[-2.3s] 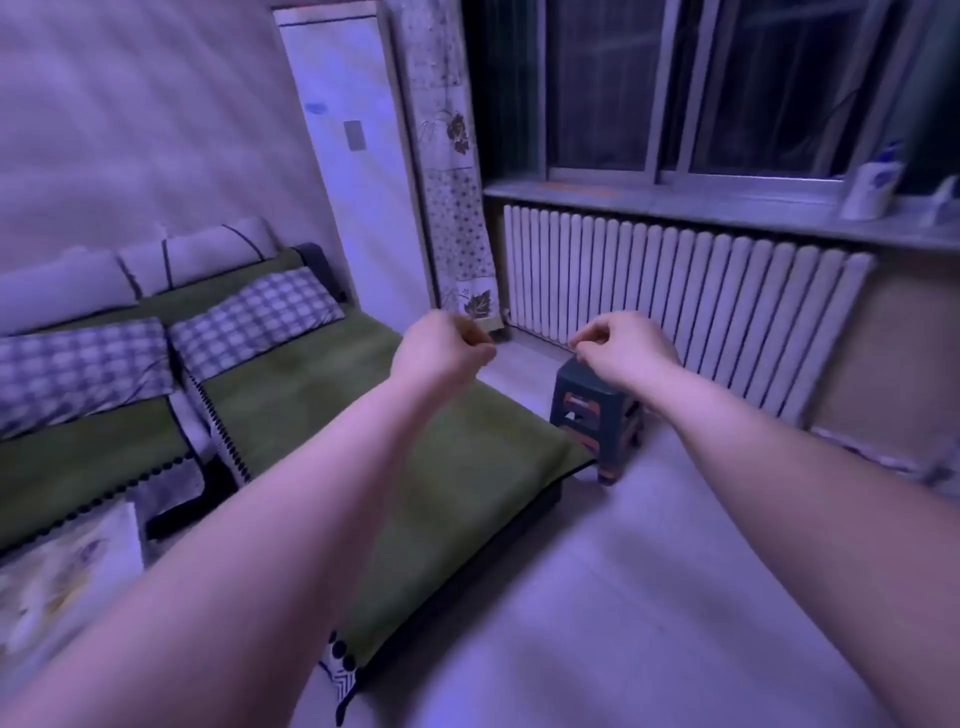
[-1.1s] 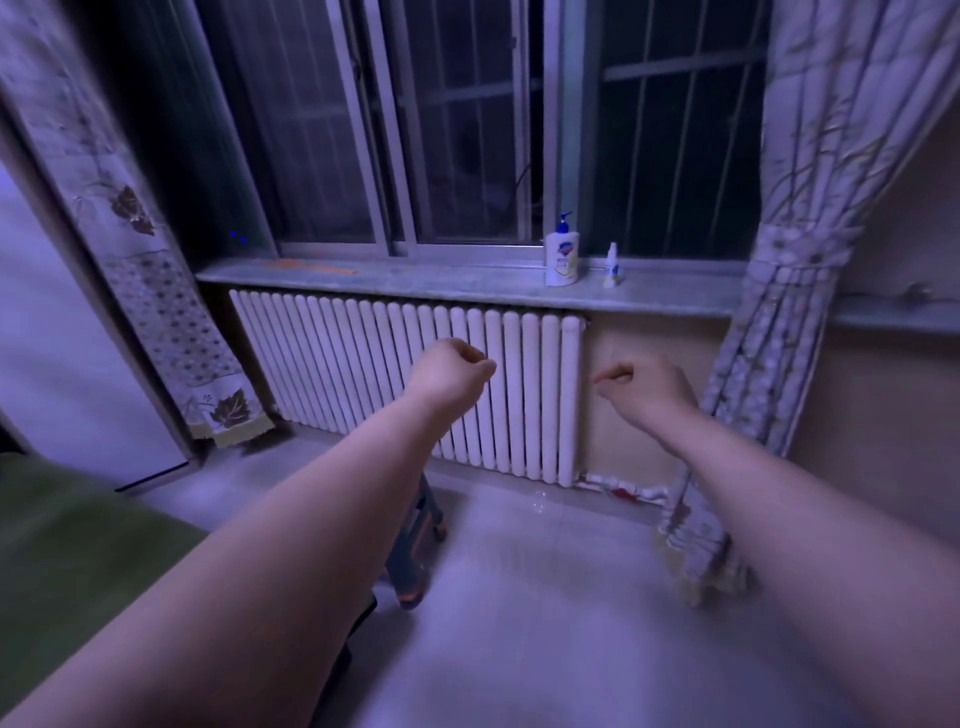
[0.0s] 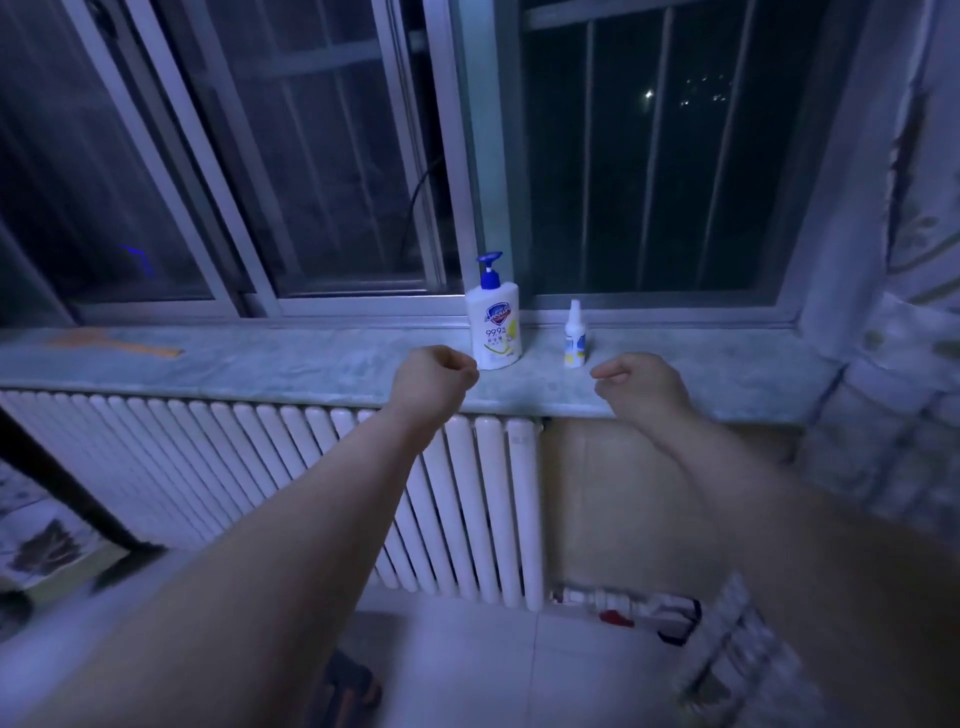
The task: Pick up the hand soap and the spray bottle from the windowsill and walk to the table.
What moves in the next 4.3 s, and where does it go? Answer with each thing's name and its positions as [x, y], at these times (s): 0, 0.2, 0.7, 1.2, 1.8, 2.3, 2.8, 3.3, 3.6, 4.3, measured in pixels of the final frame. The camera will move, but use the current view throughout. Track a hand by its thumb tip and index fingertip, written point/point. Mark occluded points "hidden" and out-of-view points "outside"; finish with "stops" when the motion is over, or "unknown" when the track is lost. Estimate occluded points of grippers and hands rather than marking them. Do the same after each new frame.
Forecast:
white hand soap bottle with blue pump: [494, 320] [494, 320] [494, 320] [494, 320] [495, 321] [436, 321] [306, 404] outside hidden hidden
small white spray bottle with blue label: [574, 344] [574, 344] [574, 344] [569, 331] [566, 329] [516, 338] [397, 396] [187, 615] outside hidden
white spray nozzle cap: [574, 312] [574, 312] [574, 312] [571, 303] [568, 297] [514, 303] [385, 359] [144, 569] outside hidden
left hand: [471, 369]/[478, 366] [483, 343]/[487, 338] [485, 328]/[457, 316] [500, 323]/[462, 311] [510, 313]/[476, 303] [453, 307]/[415, 304] [325, 386]/[273, 387] outside unknown
right hand: [605, 381]/[587, 371] [593, 345]/[587, 340] [570, 350]/[585, 328] [562, 337]/[569, 333] [561, 330]/[568, 325] [508, 338]/[518, 328] [389, 398]/[396, 385] [170, 629]/[185, 591] outside unknown

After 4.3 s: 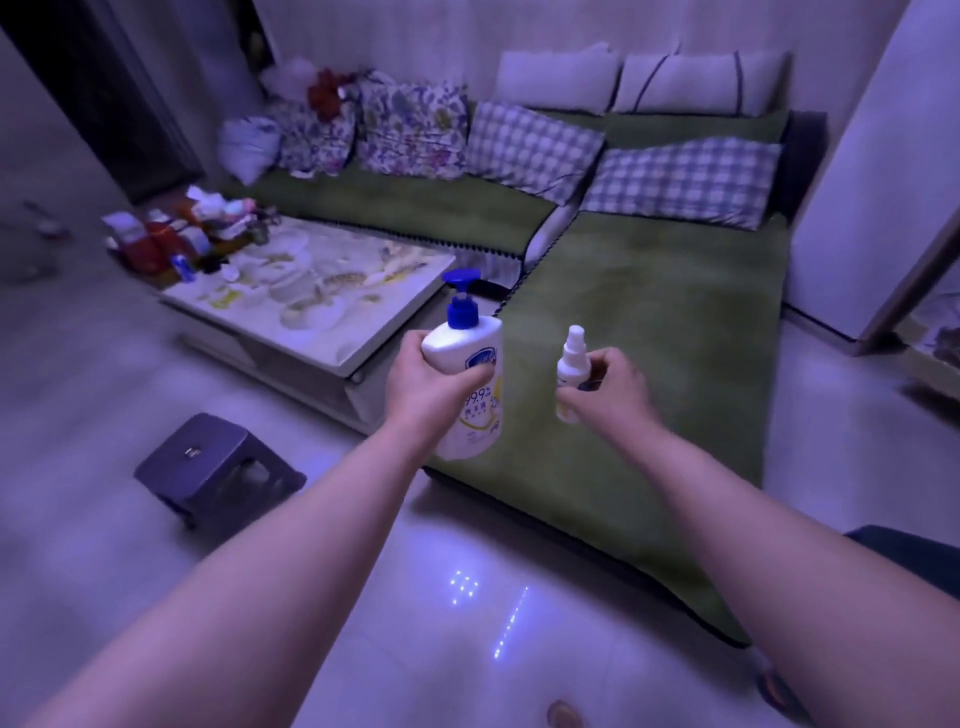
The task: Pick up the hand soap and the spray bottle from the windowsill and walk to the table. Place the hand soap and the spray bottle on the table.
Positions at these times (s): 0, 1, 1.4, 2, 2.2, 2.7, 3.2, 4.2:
white hand soap bottle with blue pump: [466, 378] [243, 262] [236, 241] [250, 233] [247, 226] [245, 216] [251, 222] [283, 259]
small white spray bottle with blue label: [571, 386] [332, 268] [313, 247] [303, 233] [297, 230] [292, 224] [289, 228] [312, 254]
white spray nozzle cap: [574, 342] [323, 237] [305, 220] [298, 208] [294, 208] [290, 206] [289, 211] [311, 241]
left hand: [495, 366]/[453, 344] [258, 262]/[235, 250] [249, 243]/[229, 236] [256, 235]/[242, 226] [253, 229]/[246, 219] [249, 222]/[247, 211] [253, 227]/[256, 217] [285, 264]/[287, 252]
right hand: [561, 391]/[575, 371] [323, 266]/[336, 254] [307, 246]/[316, 237] [295, 228]/[305, 226] [291, 224]/[300, 223] [288, 215]/[297, 219] [289, 219]/[294, 222] [306, 254]/[315, 250]

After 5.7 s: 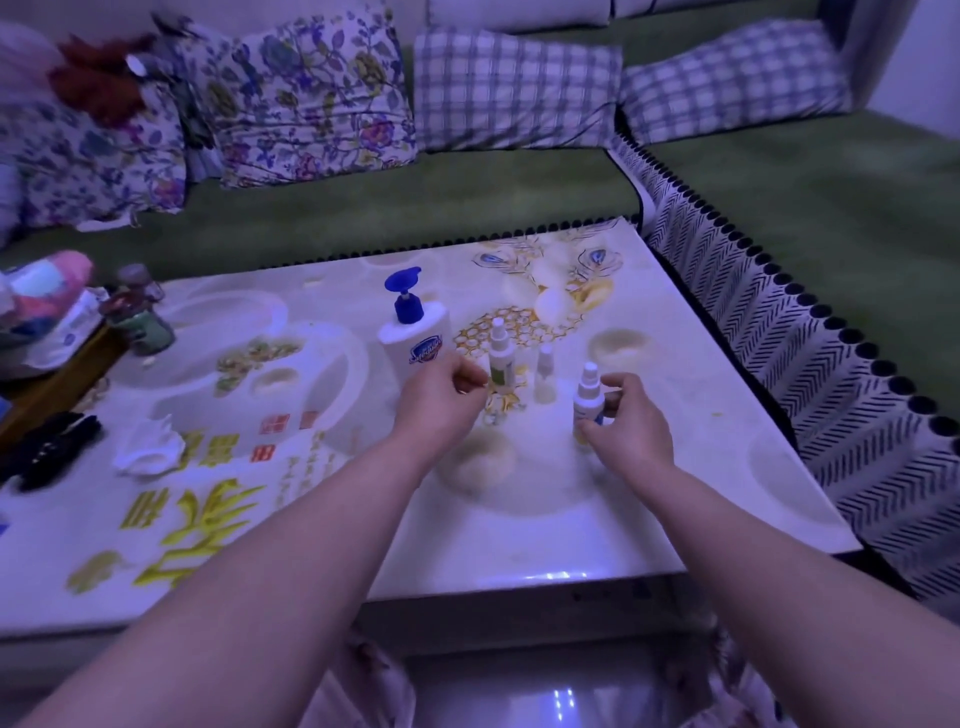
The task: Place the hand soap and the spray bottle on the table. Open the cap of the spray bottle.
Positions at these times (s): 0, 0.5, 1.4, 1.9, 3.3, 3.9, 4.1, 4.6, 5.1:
small white spray bottle with blue label: [588, 413] [569, 392] [541, 409] [534, 414] [537, 424] [563, 426] [570, 426] [562, 412] [482, 432]
white spray nozzle cap: [590, 377] [567, 359] [500, 395] [490, 405] [492, 420] [463, 410] [458, 406] [411, 419] [336, 460]
left hand: [477, 391]/[486, 382] [449, 397]/[459, 389] [506, 403]/[511, 389] [500, 415]/[491, 388] [499, 425]/[491, 409] [469, 399]/[457, 409] [463, 396]/[454, 407] [422, 408]/[414, 420] [342, 457]/[341, 477]
right hand: [582, 400]/[604, 382] [564, 393]/[580, 374] [543, 420]/[527, 391] [536, 428]/[529, 399] [542, 432]/[527, 405] [582, 438]/[563, 413] [584, 435]/[572, 414] [558, 425]/[574, 404] [478, 450]/[488, 423]

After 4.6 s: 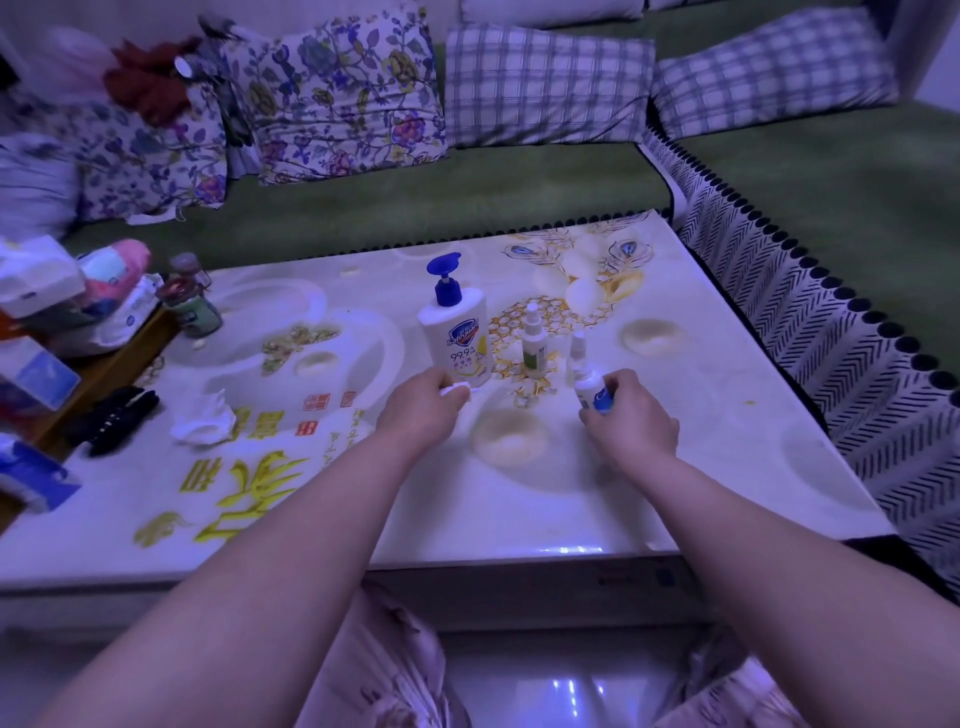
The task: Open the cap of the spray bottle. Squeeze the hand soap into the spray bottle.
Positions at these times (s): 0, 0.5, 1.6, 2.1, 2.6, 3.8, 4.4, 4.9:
white hand soap bottle with blue pump: [456, 330] [456, 330] [456, 330] [456, 330] [467, 336] [496, 364] stops
small white spray bottle with blue label: [594, 393] [517, 409] [505, 373] [529, 330] [541, 340] [537, 332] stops
white spray nozzle cap: [454, 390] [381, 429] hidden [382, 447] [382, 447] hidden hidden hidden
left hand: [461, 384]/[453, 396] [383, 430]/[381, 449] [409, 381]/[386, 366] [453, 278]/[415, 248] [458, 274]/[451, 254] [483, 273]/[491, 287] [486, 277]/[497, 290] [491, 274]/[509, 279]
right hand: [590, 405]/[605, 386] [512, 426]/[522, 401] [498, 392]/[509, 366] [519, 349]/[529, 325] [534, 360]/[547, 337] [526, 351]/[535, 326] [523, 345]/[530, 313] [523, 353]/[532, 323]

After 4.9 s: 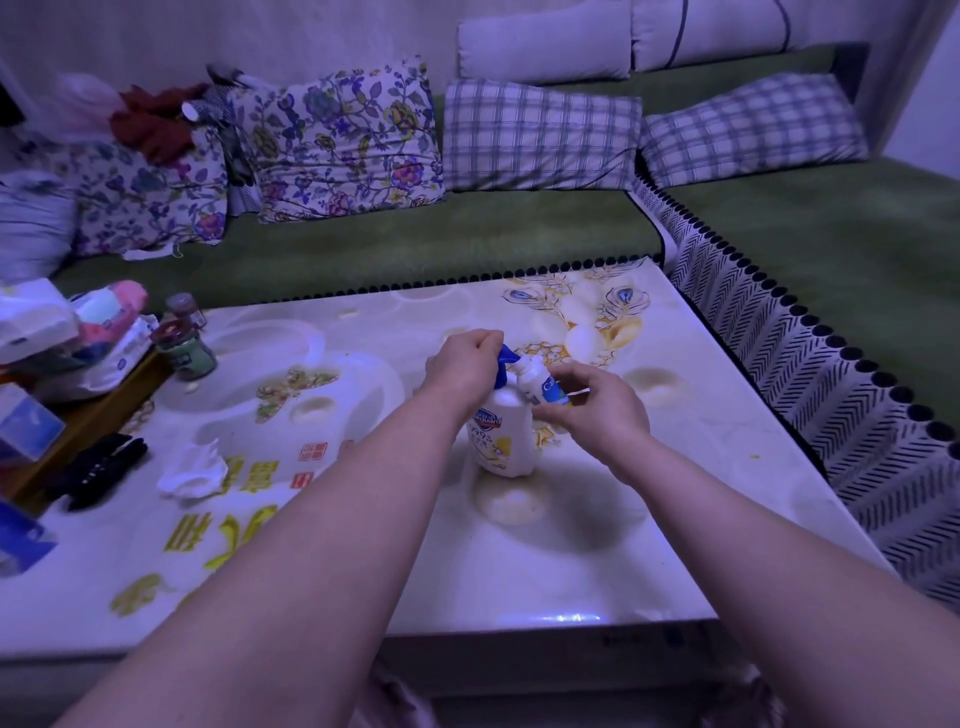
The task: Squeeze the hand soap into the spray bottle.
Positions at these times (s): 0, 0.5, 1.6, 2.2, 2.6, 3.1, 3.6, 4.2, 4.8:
left hand: [499, 333]/[515, 335] [481, 327]/[495, 346] [463, 373]/[495, 332] [459, 400]/[492, 342] [457, 391]/[492, 342] [459, 387]/[494, 336] [457, 395]/[493, 338] [462, 388]/[493, 340] [488, 375]/[496, 335]

